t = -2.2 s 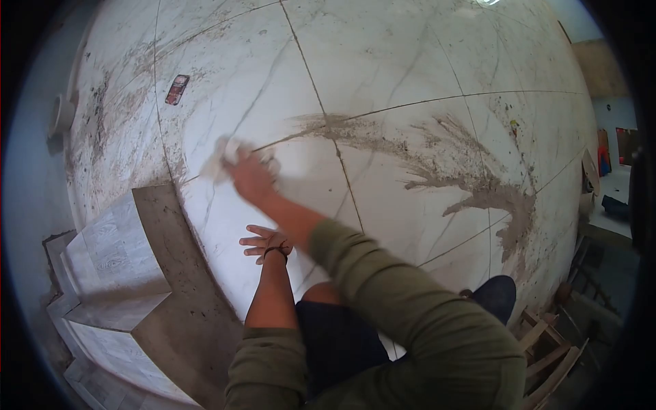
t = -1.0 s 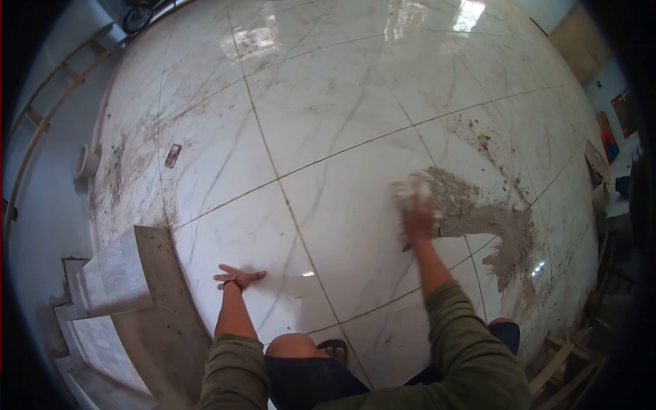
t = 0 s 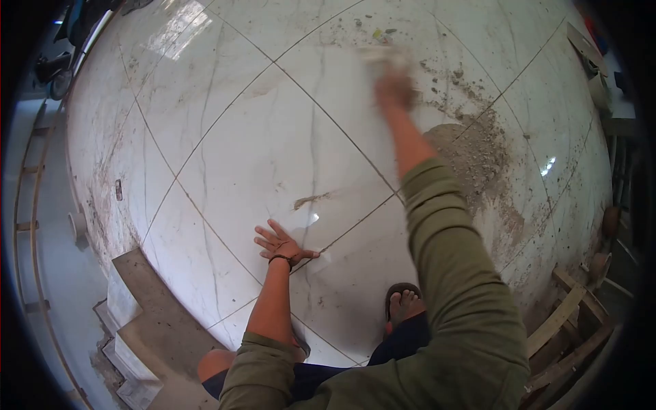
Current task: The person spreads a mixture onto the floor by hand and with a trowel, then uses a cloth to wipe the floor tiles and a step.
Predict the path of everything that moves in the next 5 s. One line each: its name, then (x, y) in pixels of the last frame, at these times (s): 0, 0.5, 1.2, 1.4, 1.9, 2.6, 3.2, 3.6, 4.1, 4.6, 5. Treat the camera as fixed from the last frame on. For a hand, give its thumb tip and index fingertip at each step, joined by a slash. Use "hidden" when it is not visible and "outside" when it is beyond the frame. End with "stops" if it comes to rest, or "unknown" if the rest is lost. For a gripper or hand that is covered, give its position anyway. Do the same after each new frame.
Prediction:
dirty white cloth: (387, 64) (336, 125) (503, 143) (453, 176) (494, 158) (399, 222) (549, 140) (413, 101) (512, 112) (471, 42) (215, 60)
left hand: (318, 255)/(266, 223) (318, 256)/(268, 227) (324, 269)/(278, 259) (324, 268)/(278, 258) (394, 226)/(396, 199) (345, 162)/(331, 142) (195, 201)/(195, 163) (467, 380)/(488, 345) (579, 277)/(592, 227) (449, 39)/(445, 22) (223, 60)/(211, 62)
right hand: (386, 79)/(386, 61) (342, 147)/(346, 138) (498, 143)/(510, 130) (448, 195)/(458, 176) (490, 170)/(499, 154) (410, 231)/(412, 212) (543, 144)/(555, 136) (432, 116)/(421, 94) (509, 128)/(517, 114) (469, 50)/(483, 49) (367, 56)/(381, 23)

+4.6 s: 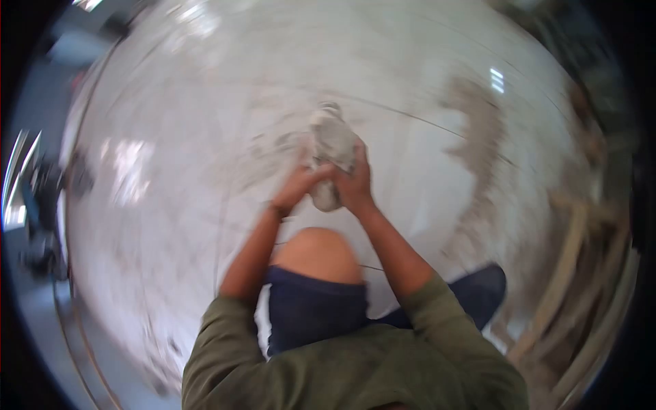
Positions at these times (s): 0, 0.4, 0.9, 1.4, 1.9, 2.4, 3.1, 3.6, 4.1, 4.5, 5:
dirty white cloth: (331, 147) (181, 241) (272, 120) (237, 116) (246, 160) (467, 110) (378, 177) (501, 98) (353, 146) (486, 86) (433, 177)
left hand: (312, 167)/(302, 141) (187, 240)/(179, 243) (280, 130)/(264, 119) (232, 135)/(230, 128) (254, 172)/(235, 165) (468, 109)/(462, 90) (355, 154)/(334, 129) (358, 153)/(345, 131) (395, 159)/(394, 131) (358, 165)/(351, 141) (410, 169)/(403, 149)
right hand: (331, 164)/(346, 138) (271, 213)/(262, 173) (332, 163)/(336, 131) (382, 132)/(392, 108) (422, 92)/(421, 62) (504, 173)/(507, 159) (389, 185)/(386, 180) (500, 98)/(504, 93) (366, 150)/(364, 142) (477, 92)/(480, 90) (442, 196)/(440, 191)

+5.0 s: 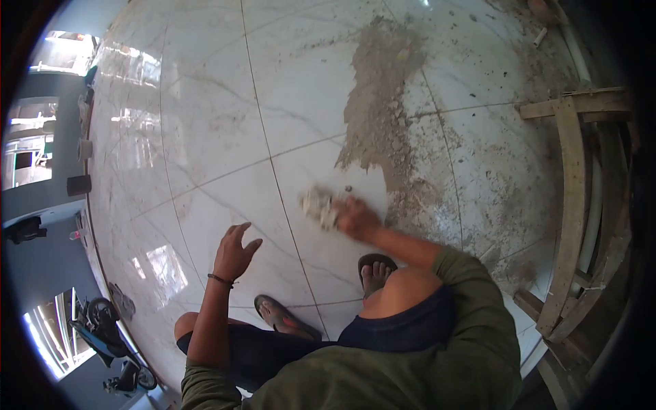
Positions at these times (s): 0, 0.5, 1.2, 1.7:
dirty white cloth: (321, 207) (403, 67) (408, 89) (422, 235)
left hand: (256, 242)/(245, 225) (184, 300)/(174, 285) (195, 283)/(186, 266) (199, 272)/(191, 254)
right hand: (343, 219)/(339, 214) (402, 57)/(407, 44) (421, 101)/(423, 87) (437, 248)/(444, 230)

